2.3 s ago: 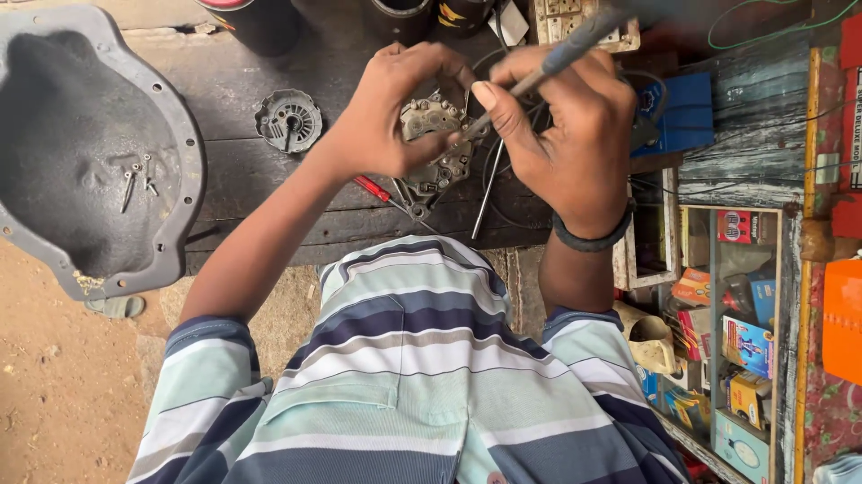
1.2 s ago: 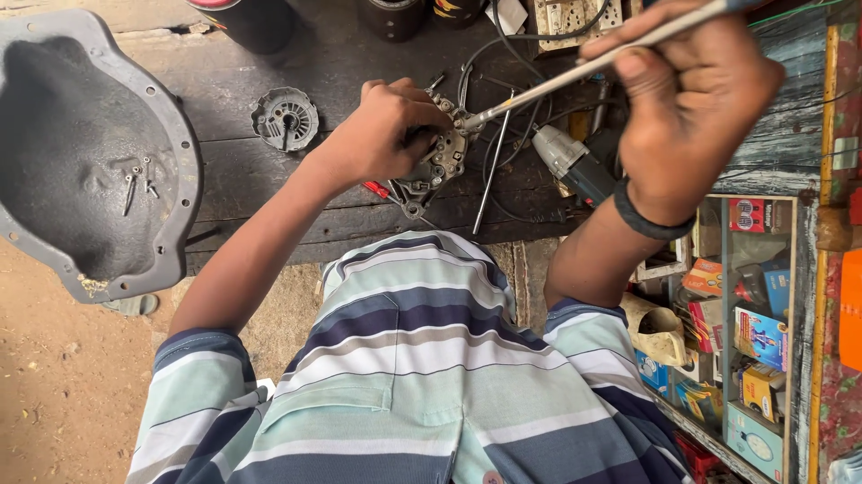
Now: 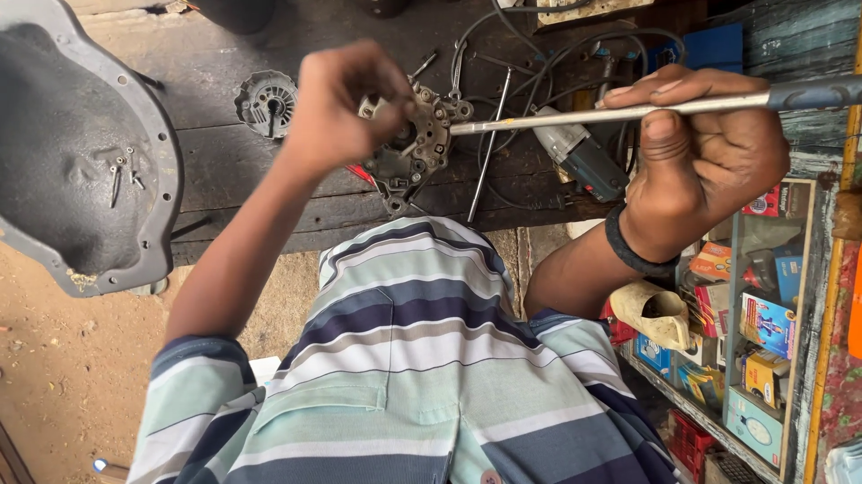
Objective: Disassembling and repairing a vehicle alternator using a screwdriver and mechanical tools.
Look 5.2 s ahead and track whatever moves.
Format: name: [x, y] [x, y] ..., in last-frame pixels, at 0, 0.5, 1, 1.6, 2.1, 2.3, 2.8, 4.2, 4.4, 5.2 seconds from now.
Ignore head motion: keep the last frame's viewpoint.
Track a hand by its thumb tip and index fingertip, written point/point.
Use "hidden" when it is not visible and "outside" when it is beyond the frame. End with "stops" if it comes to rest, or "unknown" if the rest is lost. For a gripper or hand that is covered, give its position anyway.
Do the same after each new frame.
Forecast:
T-handle socket wrench: [700, 106] [594, 126] [471, 206] [463, 209] [469, 207] [476, 201] [488, 183] [440, 134] [442, 130] [225, 147]
voltage regulator and brush holder: [393, 161] [393, 161] [393, 161] [378, 157] [373, 164] [372, 163] [381, 163] [364, 155] [360, 150] [130, 207]
left hand: [400, 115]/[406, 102] [339, 167]/[336, 159] [367, 178]/[365, 166] [370, 177]/[367, 165] [363, 177]/[361, 162] [364, 175]/[360, 159] [364, 174]/[364, 159] [358, 168]/[356, 155] [352, 169]/[350, 155] [149, 214]/[140, 208]
right hand: [653, 98]/[672, 89] [582, 124]/[572, 120] [433, 200]/[437, 178] [412, 201]/[420, 171] [412, 194]/[421, 179] [415, 191]/[423, 177] [440, 183]/[431, 171] [421, 153]/[418, 142] [416, 152]/[414, 142] [203, 167]/[213, 169]

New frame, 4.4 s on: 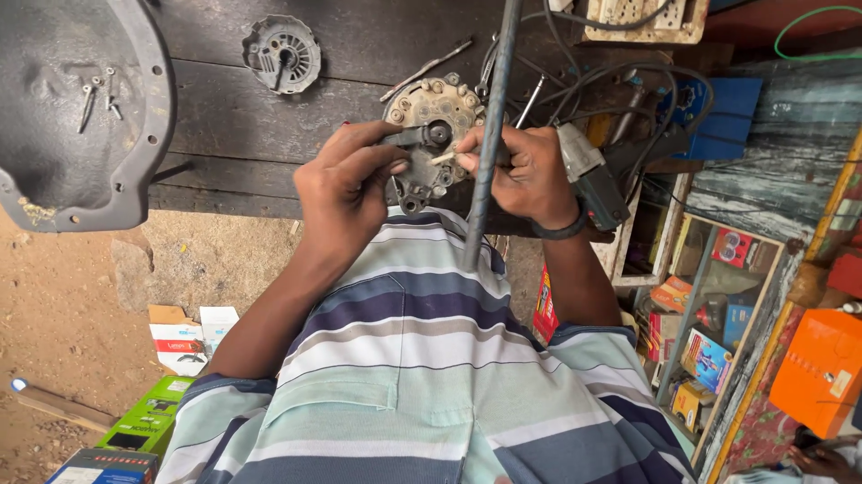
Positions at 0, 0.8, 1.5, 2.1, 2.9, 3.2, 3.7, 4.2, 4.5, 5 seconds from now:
T-handle socket wrench: [494, 145] [238, 103] [147, 71] [141, 80] [205, 86] [290, 126] [304, 168] [192, 109] [190, 121] [202, 123]
voltage regulator and brush holder: [422, 155] [152, 151] [60, 128] [80, 105] [63, 116] [45, 96] [35, 101] outside [11, 156] [45, 160]
left hand: [395, 165]/[400, 152] [145, 159]/[136, 151] [53, 110]/[49, 105] [94, 127]/[87, 116] [117, 127]/[102, 103] [112, 111]/[88, 88] [118, 108]/[88, 81] [132, 181]/[131, 132] [145, 193]/[132, 122] [174, 190]/[158, 132]
right hand: [461, 161]/[462, 150] [218, 118]/[228, 122] [120, 86]/[158, 91] [131, 100]/[157, 114] [217, 98]/[231, 120] [294, 133]/[305, 152] [298, 172]/[316, 189] [193, 142]/[225, 154] [184, 164]/[232, 158] [200, 159]/[236, 157]

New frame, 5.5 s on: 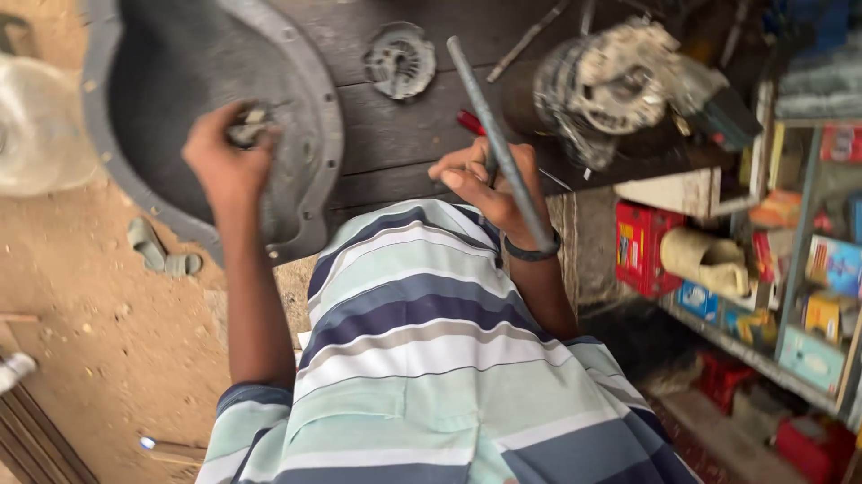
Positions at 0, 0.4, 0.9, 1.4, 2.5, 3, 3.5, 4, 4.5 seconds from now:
T-handle socket wrench: [494, 159] [688, 260] outside outside [569, 20] [571, 61] stops
red-handled screwdriver: [477, 128] [477, 128] [477, 128] [477, 128] [477, 128] [478, 146] [802, 174] outside outside
voltage regulator and brush holder: [248, 126] [288, 132] [313, 138] stops
left hand: [274, 138]/[255, 110] [293, 146]/[263, 126] [550, 177]/[541, 111] [594, 171]/[567, 82] [454, 149]/[442, 156] [442, 121]/[433, 134] [597, 160]/[589, 149] [573, 128]/[576, 105] [582, 144]/[583, 120]
right hand: [448, 180]/[485, 186] [609, 266]/[606, 248] [826, 277]/[859, 284] outside [540, 34]/[546, 32] [571, 46]/[562, 35] [754, 205]/[753, 153] outside outside/[834, 119]

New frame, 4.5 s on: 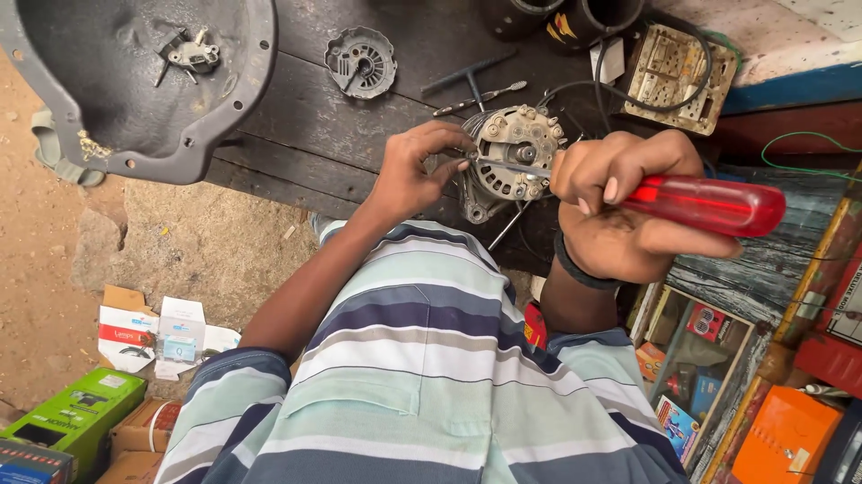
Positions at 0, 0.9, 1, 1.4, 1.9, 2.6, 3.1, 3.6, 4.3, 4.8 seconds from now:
red-handled screwdriver: [626, 190] [626, 207] [601, 194] [595, 159] [654, 165] [540, 145] [527, 139] [571, 125] [577, 130] [564, 132]
left hand: [466, 168]/[469, 144] [469, 167]/[469, 147] [468, 167]/[470, 147] [469, 165]/[476, 141] [473, 173]/[489, 144] [475, 146]/[483, 135] [480, 158]/[488, 145] [479, 158]/[491, 140] [497, 148]/[498, 137] [493, 158]/[493, 138]
right hand: [736, 255]/[623, 184] [722, 277]/[609, 203] [678, 262]/[593, 178] [566, 108]/[645, 89] [781, 245]/[649, 187] [472, 164]/[500, 132] [506, 134]/[496, 121] [518, 129]/[521, 129] [534, 135]/[528, 127] [515, 128]/[528, 127]

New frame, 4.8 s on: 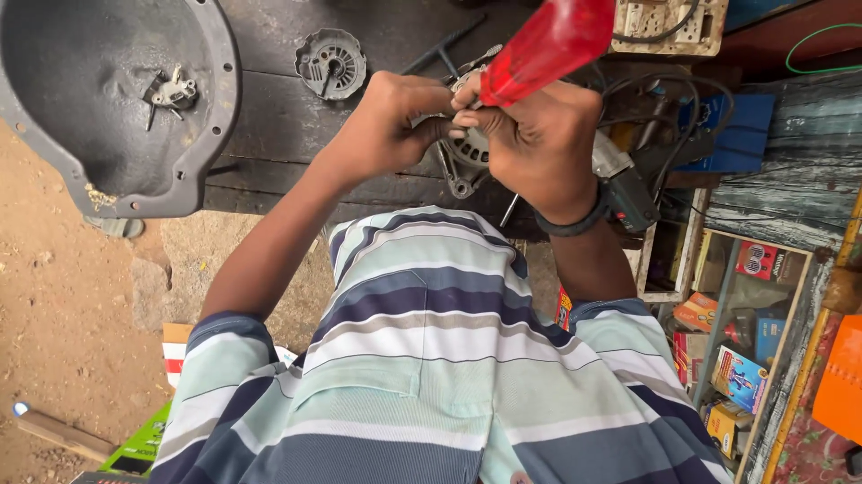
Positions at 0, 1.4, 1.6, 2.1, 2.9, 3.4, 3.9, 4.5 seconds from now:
red-handled screwdriver: [498, 86] [501, 72] [509, 108] [534, 96] [489, 74] [516, 76] [566, 89] [735, 154]
long metal screw: hidden hidden hidden hidden hidden hidden [456, 123] [421, 101]
left hand: [460, 132]/[454, 112] [454, 120]/[458, 111] [458, 131]/[441, 115] [464, 125]/[447, 115] [460, 128]/[460, 117] [465, 142]/[448, 105] [451, 134]/[456, 113] [431, 109]/[425, 100]
right hand: [459, 94]/[467, 90] [447, 114]/[472, 79] [463, 117]/[473, 106] [464, 119]/[477, 97] [485, 106]/[478, 85] [467, 100]/[479, 92] [500, 103]/[513, 110] [667, 142]/[698, 124]

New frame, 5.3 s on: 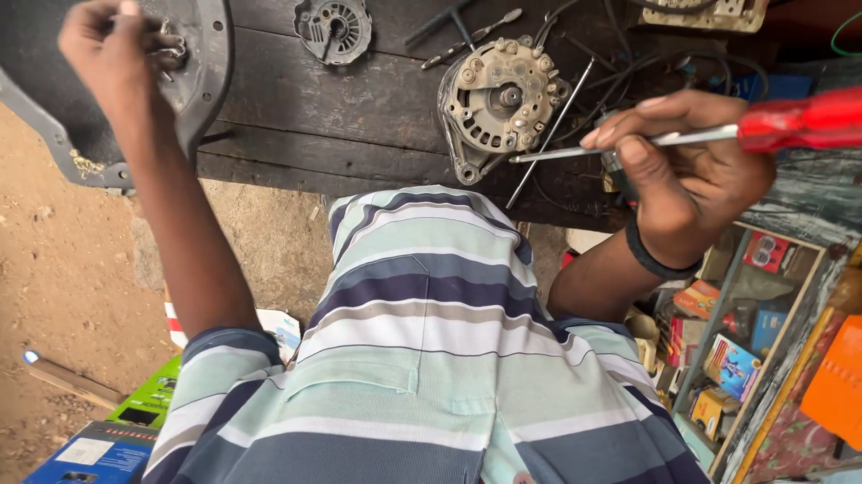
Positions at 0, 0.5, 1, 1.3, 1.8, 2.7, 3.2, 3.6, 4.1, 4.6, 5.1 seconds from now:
red-handled screwdriver: [734, 132] [760, 51] [728, 48] [734, 37] [654, 7] [611, 114] [644, 8] outside [630, 11] [647, 13] [633, 31]
alternator body: [500, 98] [500, 98] [498, 99] [506, 101] [500, 109] [509, 154] [499, 111] stops
long metal screw: [249, 84] [153, 92] stops
left hand: [139, 2]/[145, 8] [385, 19]/[379, 13] [515, 51]/[539, 58] [518, 53]/[541, 62] [532, 71]/[546, 65] [526, 132]/[530, 91] [547, 59]/[571, 35] [552, 52]/[549, 29] [555, 63]/[550, 33] [542, 70]/[540, 46] [545, 71]/[531, 54]
right hand: [632, 129]/[665, 105] [682, 33]/[701, 27] [654, 38]/[671, 30] [653, 30]/[672, 25] [586, 14]/[595, 14] [778, 166]/[741, 180] unknown

